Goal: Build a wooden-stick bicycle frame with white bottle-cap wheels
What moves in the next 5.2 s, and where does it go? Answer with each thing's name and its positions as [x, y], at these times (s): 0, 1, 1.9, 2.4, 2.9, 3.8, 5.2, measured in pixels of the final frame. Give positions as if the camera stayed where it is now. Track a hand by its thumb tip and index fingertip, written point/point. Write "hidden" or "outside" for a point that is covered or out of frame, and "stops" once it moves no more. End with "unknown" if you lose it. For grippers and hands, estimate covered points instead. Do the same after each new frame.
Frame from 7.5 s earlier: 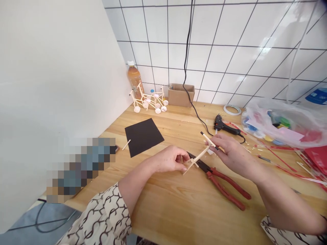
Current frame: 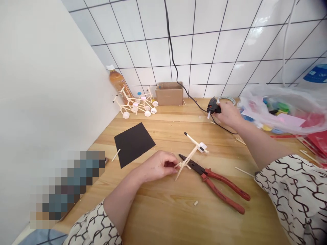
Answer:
wooden-stick bicycle frame: [191, 154] [191, 154] [188, 157] [186, 159] [185, 161] [189, 157] [199, 144]
black hot glue gun: [214, 107] [216, 114] stops
left hand: [179, 172]/[179, 174] [178, 172]/[179, 174] [171, 173]/[176, 169] [174, 172]/[178, 168] [176, 172]/[179, 172] [177, 174]/[179, 172] [178, 159]/[180, 160]
right hand: [212, 113]/[216, 110] [224, 117]/[217, 112] [201, 186]/[202, 180] [203, 183]/[201, 182] [204, 171]/[206, 164] [197, 148]/[201, 153] [199, 138]/[205, 145]

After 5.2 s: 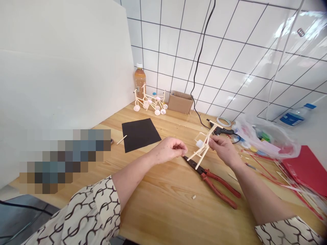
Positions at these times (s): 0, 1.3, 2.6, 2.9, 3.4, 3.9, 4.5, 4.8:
wooden-stick bicycle frame: [204, 145] [201, 142] [197, 146] [196, 148] stops
left hand: [187, 153]/[187, 154] [186, 154]/[189, 153] [185, 162]/[187, 159] [187, 166]/[189, 162] [188, 167]/[189, 163] [189, 165]/[190, 166] stops
right hand: [206, 139]/[208, 147] [202, 134]/[200, 137] [200, 138]/[199, 142] [199, 139]/[196, 143] [199, 139]/[197, 143] [199, 139]/[199, 144] [199, 140]/[197, 141] [200, 140]/[198, 141]

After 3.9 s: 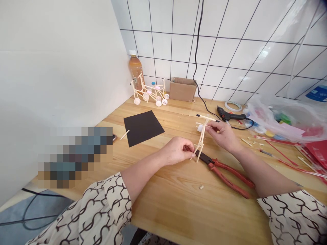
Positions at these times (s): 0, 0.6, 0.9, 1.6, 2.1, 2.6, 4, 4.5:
left hand: [195, 156]/[195, 156] [194, 155]/[194, 156] [194, 155]/[194, 156] [194, 156]/[194, 156] [195, 156]/[194, 155] [193, 157]/[189, 153] [253, 195]/[246, 197] [255, 191]/[250, 194]
right hand: [205, 127]/[205, 133] [205, 129]/[203, 130] [206, 129]/[204, 130] [207, 130]/[205, 129] [216, 129]/[210, 121] [303, 140]/[296, 139] [306, 160]/[306, 165] [293, 149]/[287, 142]

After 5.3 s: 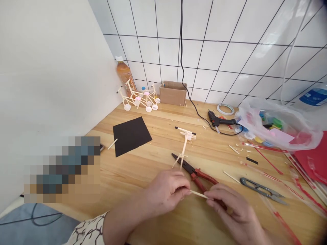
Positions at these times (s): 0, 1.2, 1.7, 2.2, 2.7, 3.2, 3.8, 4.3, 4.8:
short wooden stick: [199, 194] [178, 177] stops
left hand: [190, 190]/[189, 196] [170, 168]/[173, 166] [171, 165]/[175, 167] [169, 167]/[173, 168] [171, 168]/[172, 171] [170, 168]/[173, 170] [169, 169]/[172, 172] [168, 173]/[171, 170] [175, 171]/[177, 172]
right hand: [211, 200]/[205, 199] [181, 168]/[183, 171] [180, 167]/[184, 173] [181, 168]/[186, 175] [181, 170]/[186, 177] [182, 171]/[186, 178] [183, 172]/[185, 178] [183, 172]/[185, 178] [182, 172]/[188, 179]

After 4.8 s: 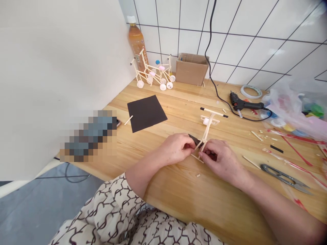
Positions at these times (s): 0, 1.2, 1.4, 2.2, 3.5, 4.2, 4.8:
wooden-stick bicycle frame: [206, 132] [205, 132] [204, 132] [205, 132] [210, 128] [216, 125] [214, 124]
short wooden stick: [195, 157] [194, 156] [194, 155] [194, 156] [194, 156] [207, 150] [208, 149]
left hand: [193, 151]/[195, 152] [194, 149]/[194, 151] [193, 148]/[193, 150] [190, 149]/[192, 151] [185, 152]/[187, 149] [195, 143]/[197, 146] [197, 141]/[199, 145]
right hand: [200, 152]/[206, 159] [201, 159]/[205, 161] [201, 158]/[204, 161] [202, 155]/[204, 161] [206, 145]/[210, 154] [214, 140]/[219, 151] [213, 140]/[216, 149]

